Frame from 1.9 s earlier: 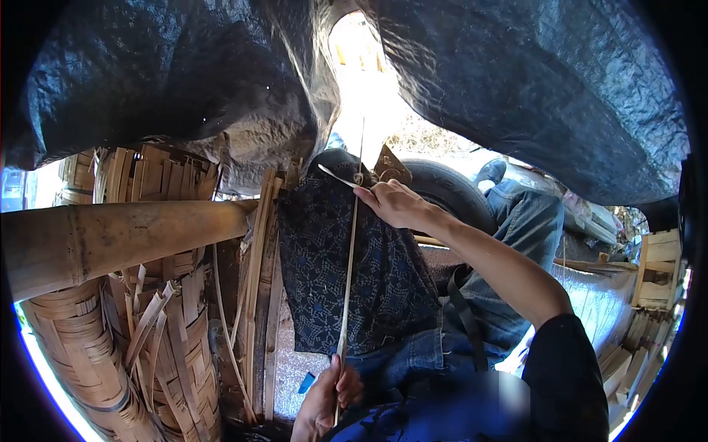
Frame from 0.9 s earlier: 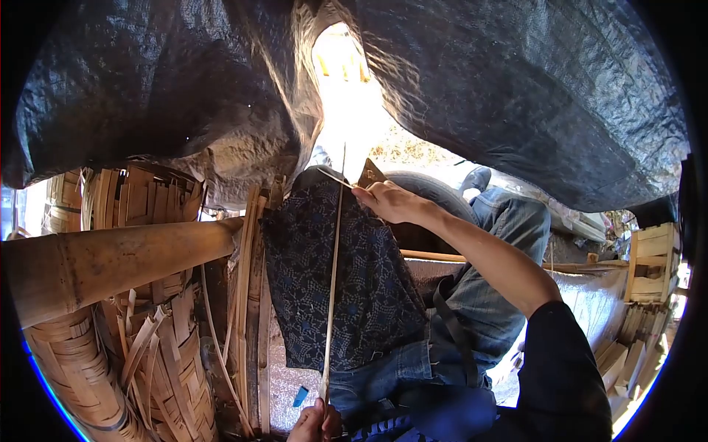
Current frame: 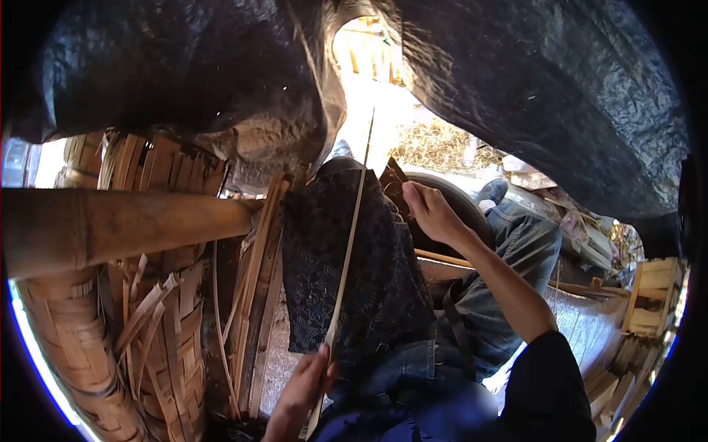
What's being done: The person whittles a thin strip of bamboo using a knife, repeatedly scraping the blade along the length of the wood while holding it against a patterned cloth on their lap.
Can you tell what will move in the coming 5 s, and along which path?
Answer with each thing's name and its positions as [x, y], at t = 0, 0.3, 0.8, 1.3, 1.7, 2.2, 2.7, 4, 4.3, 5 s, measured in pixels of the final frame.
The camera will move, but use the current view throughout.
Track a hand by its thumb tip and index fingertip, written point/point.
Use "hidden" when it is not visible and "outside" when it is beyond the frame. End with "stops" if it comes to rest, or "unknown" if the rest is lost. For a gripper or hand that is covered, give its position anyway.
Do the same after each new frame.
thin bamboo strip: [346, 265] [359, 257] [356, 266] [360, 262] [362, 254] [356, 258] [363, 259] [352, 267] [354, 264] [347, 286]
knife with blue handle: [381, 228] [384, 250] [380, 252] [370, 214] [382, 242] [378, 245] [378, 217] [375, 206] [375, 207] [371, 199]
left hand: [322, 345]/[329, 375] [346, 292]/[355, 321] [350, 283]/[357, 308] [352, 285]/[359, 309] [350, 285]/[356, 313] [347, 283]/[349, 313] [353, 287]/[354, 318] [328, 344]/[330, 375] [329, 342]/[340, 367] [316, 379]/[329, 392]
right hand: [406, 186]/[414, 204] [390, 255]/[406, 263] [381, 255]/[404, 268] [375, 221]/[395, 236] [386, 244]/[405, 258] [379, 250]/[402, 262] [378, 220]/[400, 236] [379, 213]/[393, 225] [378, 211]/[392, 227] [376, 204]/[390, 220]

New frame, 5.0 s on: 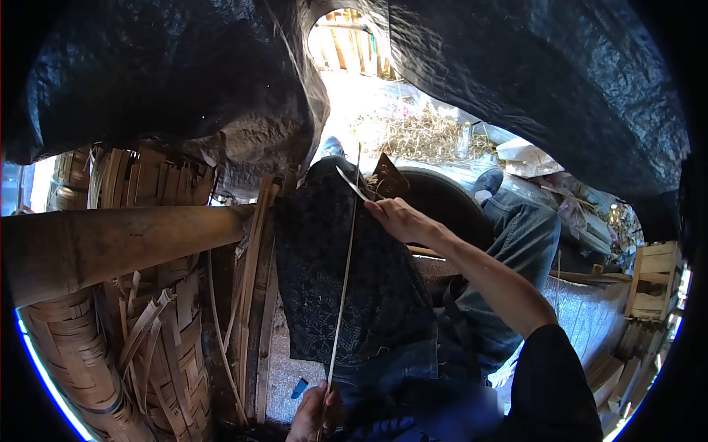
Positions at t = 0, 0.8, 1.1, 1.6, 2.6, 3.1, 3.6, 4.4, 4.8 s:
thin bamboo strip: [344, 290] [353, 246] [346, 248] [340, 255] [353, 232] [355, 227] [358, 230] [356, 258] [360, 263]
knife with blue handle: [364, 198] [381, 193] [365, 175] [375, 250] [365, 237] [369, 231] [375, 227] [373, 278] [375, 258]
left hand: [319, 385]/[333, 398] [340, 314]/[346, 335] [333, 337]/[349, 354] [325, 297]/[338, 322] [331, 297]/[331, 320] [330, 302]/[329, 325] [336, 308]/[334, 333] [336, 338]/[351, 362] [342, 337]/[352, 362]
right hand: [369, 203]/[385, 219] [374, 200]/[373, 227] [348, 193]/[351, 206] [382, 256]/[398, 262] [366, 242]/[389, 249] [371, 236]/[391, 246] [372, 234]/[395, 246] [375, 282]/[399, 292] [372, 267]/[397, 277]

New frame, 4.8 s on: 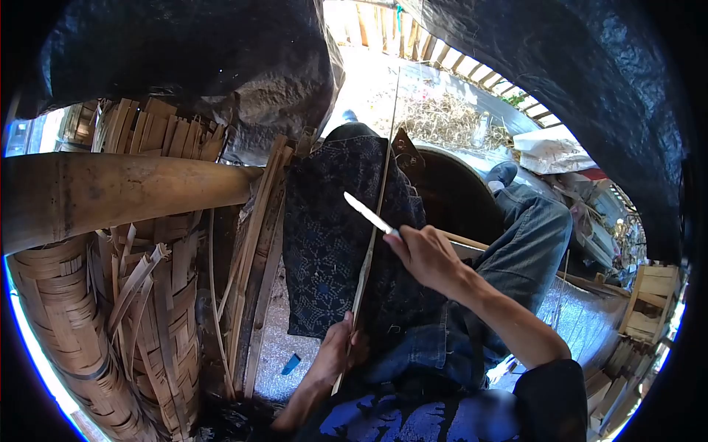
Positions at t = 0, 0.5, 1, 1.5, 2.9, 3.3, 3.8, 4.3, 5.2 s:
thin bamboo strip: [373, 234] [368, 233] [365, 226] [364, 234] [373, 212] [372, 209] [367, 214] [382, 231] [377, 227]
knife with blue handle: [389, 230] [388, 244] [383, 242] [408, 208] [393, 236] [391, 208] [402, 245] [403, 258] [393, 246]
left hand: [346, 312]/[354, 340] [337, 306]/[345, 336] [338, 311]/[348, 340] [337, 304]/[347, 335] [344, 292]/[353, 317] [342, 290]/[351, 317] [335, 301]/[336, 327] [351, 316]/[354, 342] [351, 313]/[354, 341]
right hand: [386, 239]/[410, 254] [389, 249]/[413, 268] [382, 249]/[408, 262] [410, 226]/[435, 232] [390, 244]/[415, 249] [388, 216]/[409, 225] [406, 257]/[422, 258] [405, 264]/[426, 279] [393, 252]/[415, 268]

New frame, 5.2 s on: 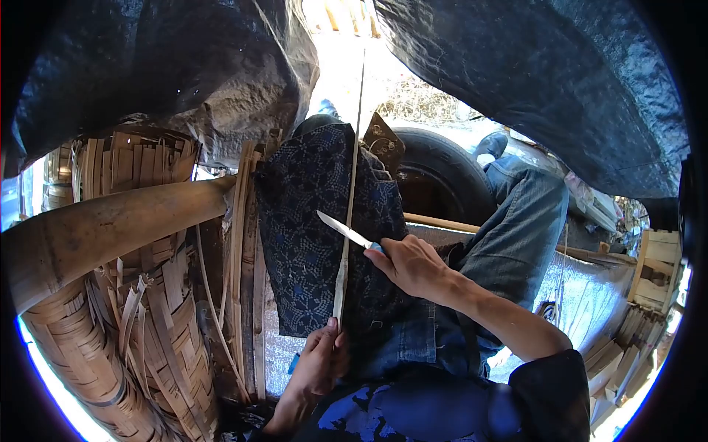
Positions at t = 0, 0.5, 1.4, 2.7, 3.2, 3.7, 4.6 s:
thin bamboo strip: [348, 227] [353, 224] [333, 224] [326, 234] [320, 229] [327, 225] [328, 238]
knife with blue handle: [368, 244] [365, 215] [358, 199] [356, 239] [349, 241] [339, 173] [353, 117]
left hand: [331, 317]/[337, 345] [330, 321]/[337, 345] [315, 329]/[322, 353] [310, 332]/[321, 358] [310, 334]/[320, 360] [311, 338]/[321, 361] [308, 376]/[308, 396]
right hand: [368, 252]/[395, 264] [368, 220]/[387, 239] [362, 208]/[387, 232] [358, 248]/[383, 253] [347, 249]/[376, 248] [343, 182]/[367, 197] [352, 120]/[375, 139]

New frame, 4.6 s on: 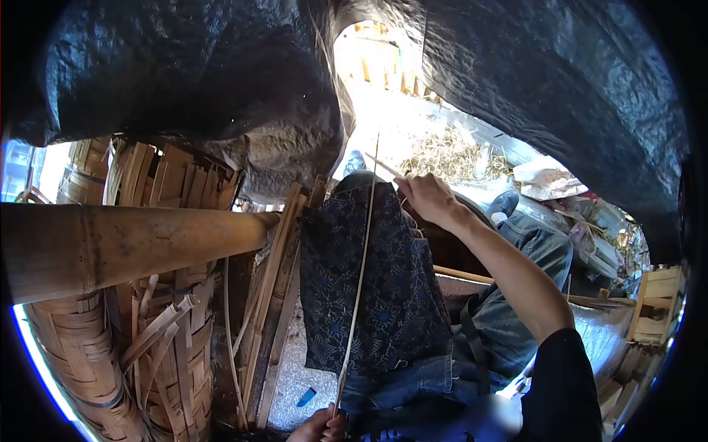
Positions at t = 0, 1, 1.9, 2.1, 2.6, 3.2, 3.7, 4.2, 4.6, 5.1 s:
thin bamboo strip: [361, 282] [379, 277] [384, 270] [385, 267] [386, 268] [380, 263] [375, 258] [373, 260] [372, 254] [372, 253]
knife with blue handle: [397, 176] [401, 306] [403, 272] [404, 301] [406, 258] [403, 292] [397, 289] [385, 277] [394, 264] [394, 263]
left hand: [329, 407]/[328, 425] [360, 363]/[367, 372] [370, 350]/[379, 355] [367, 348]/[379, 354] [372, 351]/[380, 353] [363, 343]/[370, 361] [351, 339]/[367, 363] [352, 342]/[366, 364] stops
right hand: [397, 179]/[413, 198] [403, 317]/[422, 318] [407, 279]/[426, 291] [405, 307]/[426, 314] [404, 264]/[423, 275] [403, 299]/[425, 304] [395, 297]/[420, 298] [387, 283]/[412, 300] [389, 272]/[415, 282] [389, 273]/[415, 282]

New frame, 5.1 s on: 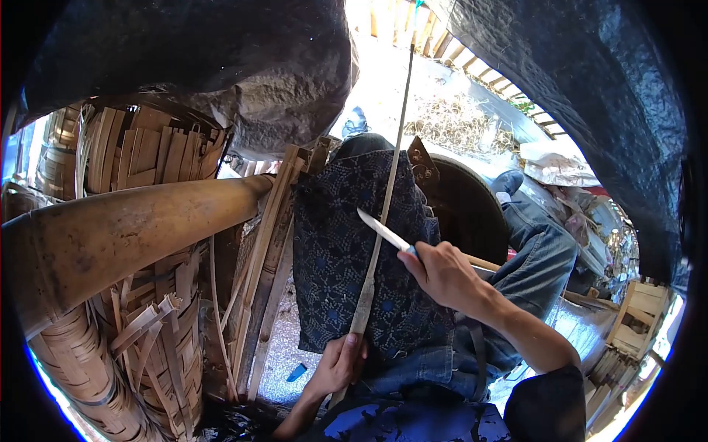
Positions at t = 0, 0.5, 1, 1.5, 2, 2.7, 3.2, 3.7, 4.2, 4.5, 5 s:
thin bamboo strip: [379, 232] [381, 229] [384, 236] [390, 229] [396, 229] [365, 228] [358, 225] [358, 225] [365, 217] [366, 223] [357, 238]
knife with blue handle: [406, 248] [410, 239] [412, 262] [445, 189] [411, 265] [396, 236] [378, 222] [369, 209] [387, 196] [381, 181] [364, 182]
left hand: [350, 334]/[364, 356] [356, 335]/[366, 356] [366, 342]/[365, 352] [364, 346]/[367, 359] [367, 343]/[364, 355] [349, 347]/[351, 358] [352, 345]/[348, 353] [355, 347]/[350, 353] [353, 357]/[348, 361] [355, 371]/[347, 375] [345, 393]/[342, 387]
right hand: [401, 260]/[426, 270] [406, 251]/[430, 263] [404, 271]/[431, 283] [448, 197]/[458, 218] [411, 274]/[436, 279] [395, 245]/[423, 254] [377, 229]/[407, 233] [371, 213]/[400, 215] [383, 202]/[412, 208] [380, 188]/[412, 205] [368, 186]/[407, 196]

